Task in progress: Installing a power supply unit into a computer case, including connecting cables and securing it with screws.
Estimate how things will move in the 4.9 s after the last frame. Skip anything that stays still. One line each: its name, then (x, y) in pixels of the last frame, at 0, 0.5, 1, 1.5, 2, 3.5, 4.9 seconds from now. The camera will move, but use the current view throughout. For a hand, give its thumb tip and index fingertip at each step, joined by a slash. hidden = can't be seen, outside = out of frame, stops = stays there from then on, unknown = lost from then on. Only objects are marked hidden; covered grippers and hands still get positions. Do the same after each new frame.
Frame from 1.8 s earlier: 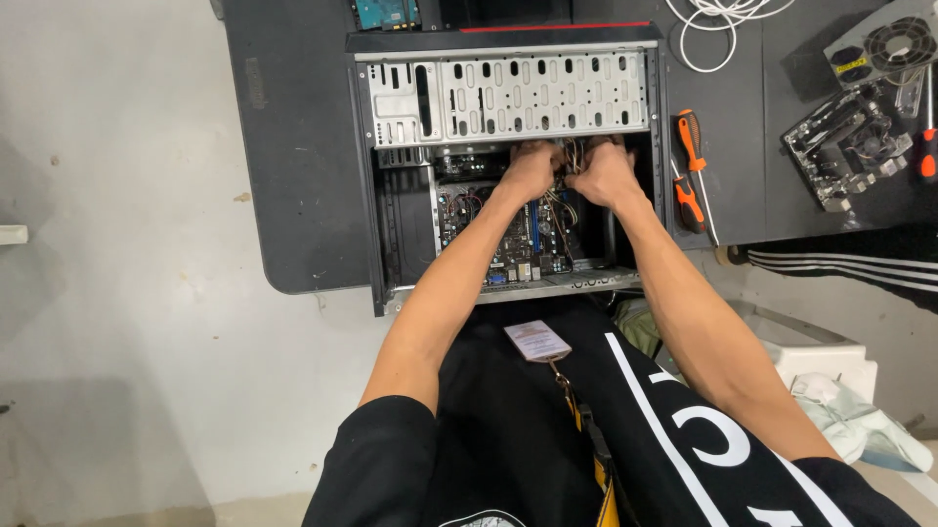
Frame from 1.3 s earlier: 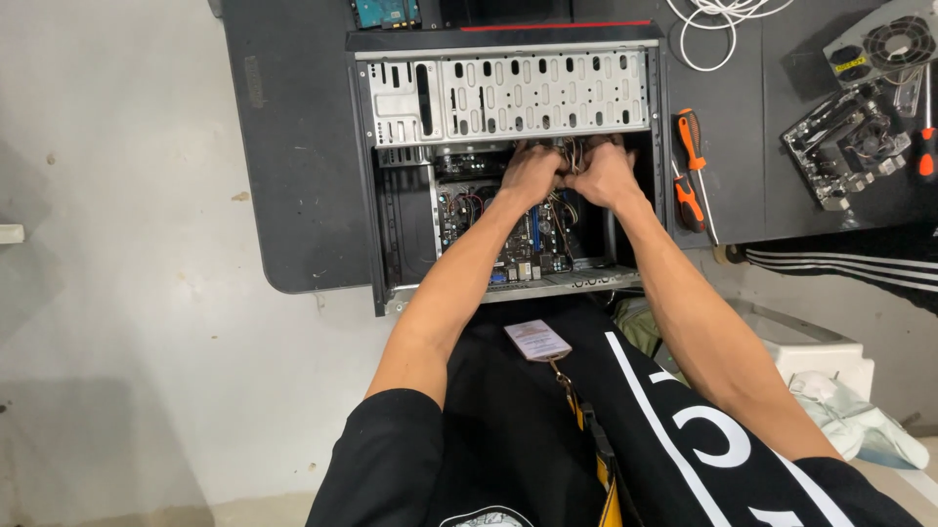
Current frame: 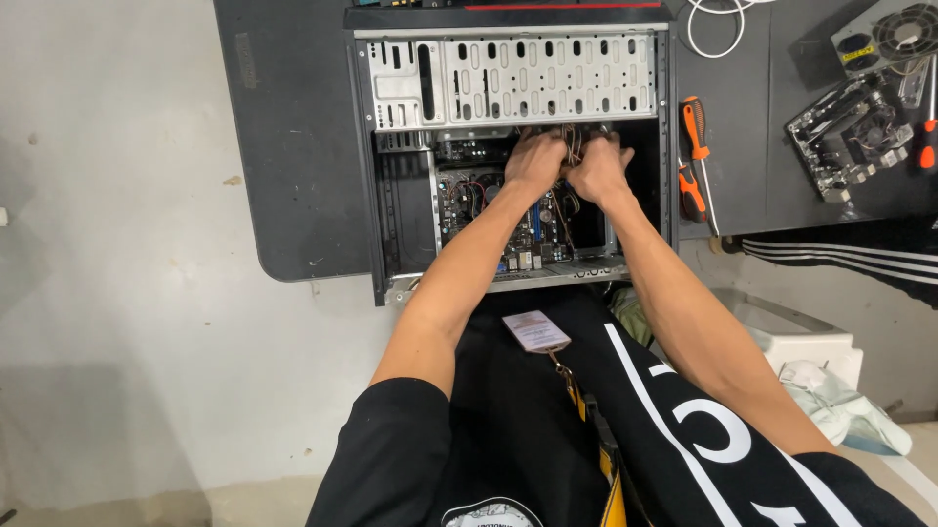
bundle of thin case wires: (572, 151) (575, 151) (574, 154) (570, 158) (565, 161) (551, 165) (547, 184)
left hand: (555, 164)/(555, 168) (564, 169)/(560, 158) (559, 170)/(558, 164) (560, 168)/(560, 155) (583, 162)/(581, 171) (540, 159)/(533, 167) outside
right hand: (569, 170)/(579, 170) (579, 148)/(588, 143) (572, 175)/(571, 174) (572, 182)/(579, 176) (694, 205)/(700, 197) (655, 191)/(675, 157) (660, 89)/(665, 68)

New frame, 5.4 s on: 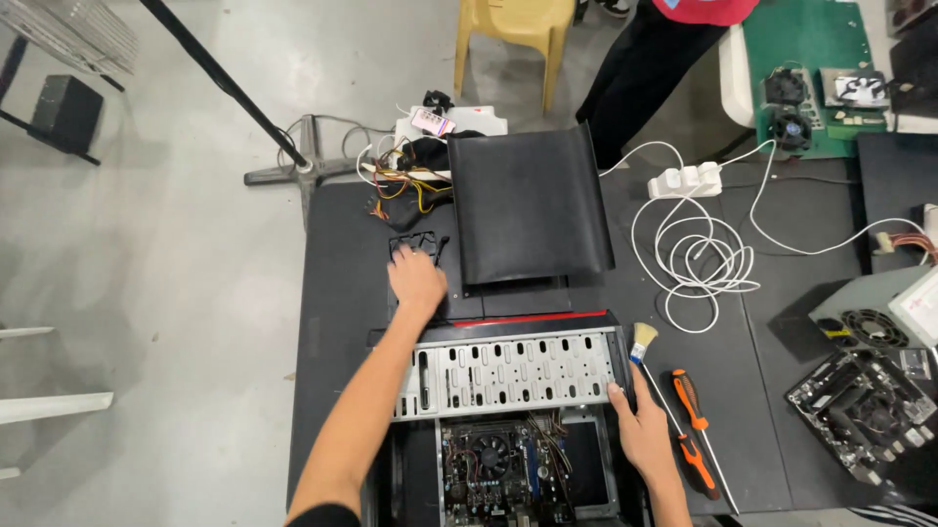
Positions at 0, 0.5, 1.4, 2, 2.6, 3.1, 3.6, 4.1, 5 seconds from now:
black power supply unit with green label and cables: hidden hidden (527, 215) (510, 161) (393, 52) (520, 363) (439, 523) (439, 509) outside
black rubber mat: (528, 205) (528, 205) (801, 215) (697, 249) (538, 233) (551, 301) stops
left hand: (436, 269)/(419, 261) (450, 204)/(454, 175) (514, 265)/(539, 179) (504, 215)/(527, 113) (406, 164)/outside outside/(325, 404) outside/(417, 493) outside/(444, 491) outside
right hand: (616, 386)/(630, 361) (628, 274)/(641, 267) (892, 329)/(896, 316) (779, 334)/(776, 323) (597, 294)/(597, 281) (571, 429)/(612, 299) outside outside/(595, 509) outside

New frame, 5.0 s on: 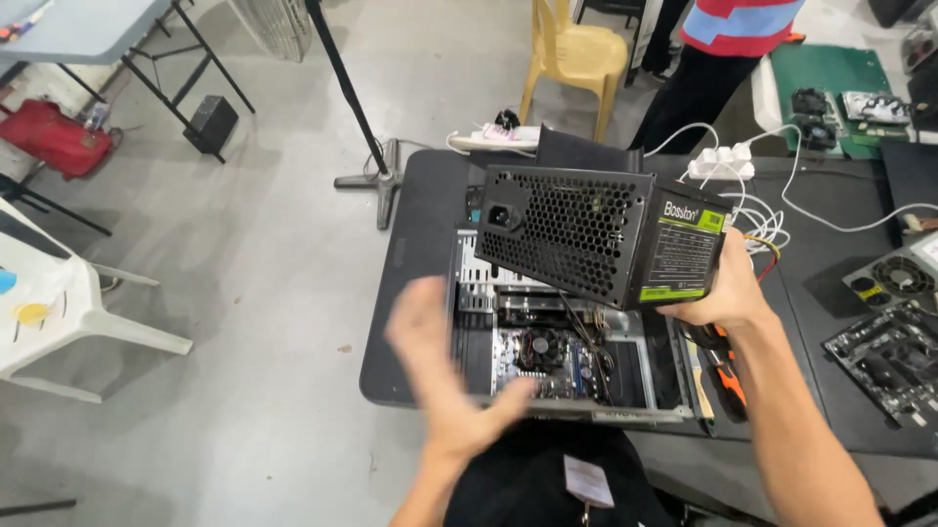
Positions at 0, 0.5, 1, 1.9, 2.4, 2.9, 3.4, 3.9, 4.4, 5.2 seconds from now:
black power supply unit with green label and cables: (601, 237) (509, 263) (509, 290) (519, 292) (503, 317) (484, 332) (470, 342) (466, 341) (467, 350) (469, 364)
left hand: (551, 386)/(445, 281) (504, 310)/(522, 218) (516, 331)/(502, 251) (531, 328)/(504, 266) (517, 349)/(490, 295) (505, 357)/(472, 312) (446, 411)/(445, 418) (449, 392)/(459, 394) (449, 396)/(437, 400) (457, 412)/(480, 317)
right hand: (651, 305)/(641, 215) (608, 266)/(569, 210) (566, 272)/(536, 254) (546, 281)/(533, 269) (532, 309)/(522, 296) (511, 317)/(501, 311) (478, 332)/(490, 311) (468, 314)/(485, 326) (465, 321)/(491, 324) (479, 325)/(481, 319)

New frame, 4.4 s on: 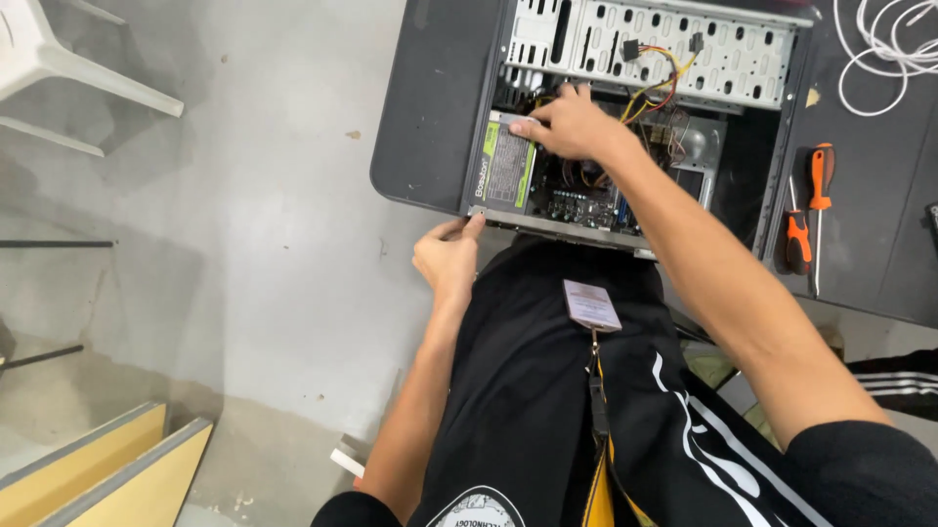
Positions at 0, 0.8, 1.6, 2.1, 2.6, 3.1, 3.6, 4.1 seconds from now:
black power supply unit with green label and cables: (507, 164) (507, 178) (514, 183) (508, 187) (503, 194) (506, 197) (512, 182) (506, 165)
left hand: (479, 216)/(464, 217) (483, 232)/(530, 123) (486, 246)/(542, 136) (483, 244)/(537, 132) (484, 247)/(520, 151) (568, 133)/(556, 81) (504, 96)/(496, 74) (460, 120)/(460, 139)
right hand: (510, 125)/(540, 134) (527, 133)/(528, 125) (685, 111)/(693, 111) (615, 121)/(628, 123) (460, 64)/(447, 62) (448, 54)/(443, 37) (545, 47)/(532, 28) (461, 46)/(460, 48)

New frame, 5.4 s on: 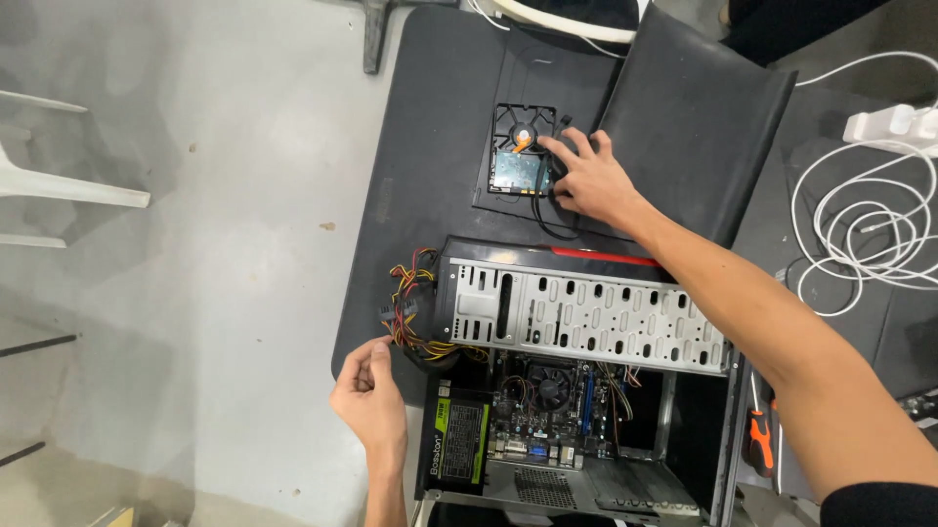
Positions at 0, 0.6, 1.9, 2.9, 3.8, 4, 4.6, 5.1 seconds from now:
black power supply unit with green label and cables: (460, 438) (460, 438) (460, 438) (460, 438) (460, 438) (460, 438) (451, 456) (453, 457)
screwdriver with orange and black handle: (758, 419) (758, 419) outside outside outside outside outside outside
left hand: (376, 350)/(388, 343) outside (590, 513)/(594, 494) outside (439, 488)/(459, 480) outside/(320, 488) (424, 526)/(440, 516) (430, 512)/(444, 499)
right hand: (558, 199)/(561, 194) (641, 508)/(620, 490) outside outside outside outside (462, 523)/(419, 435) (462, 525)/(425, 435)

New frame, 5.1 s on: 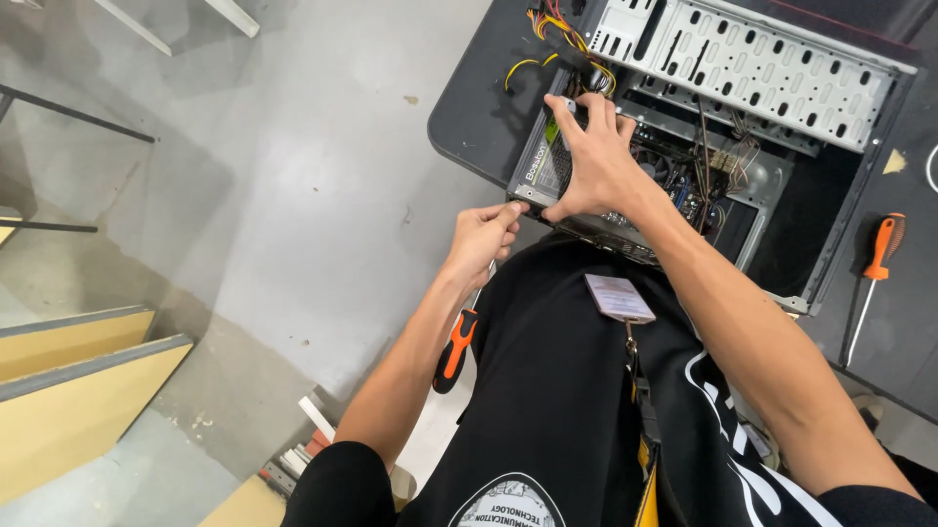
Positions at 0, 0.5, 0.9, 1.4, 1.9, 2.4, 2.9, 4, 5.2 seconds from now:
screwdriver with orange and black handle: (467, 313) (462, 303) (469, 299) (481, 302) (472, 297) (487, 303) (469, 302) stops

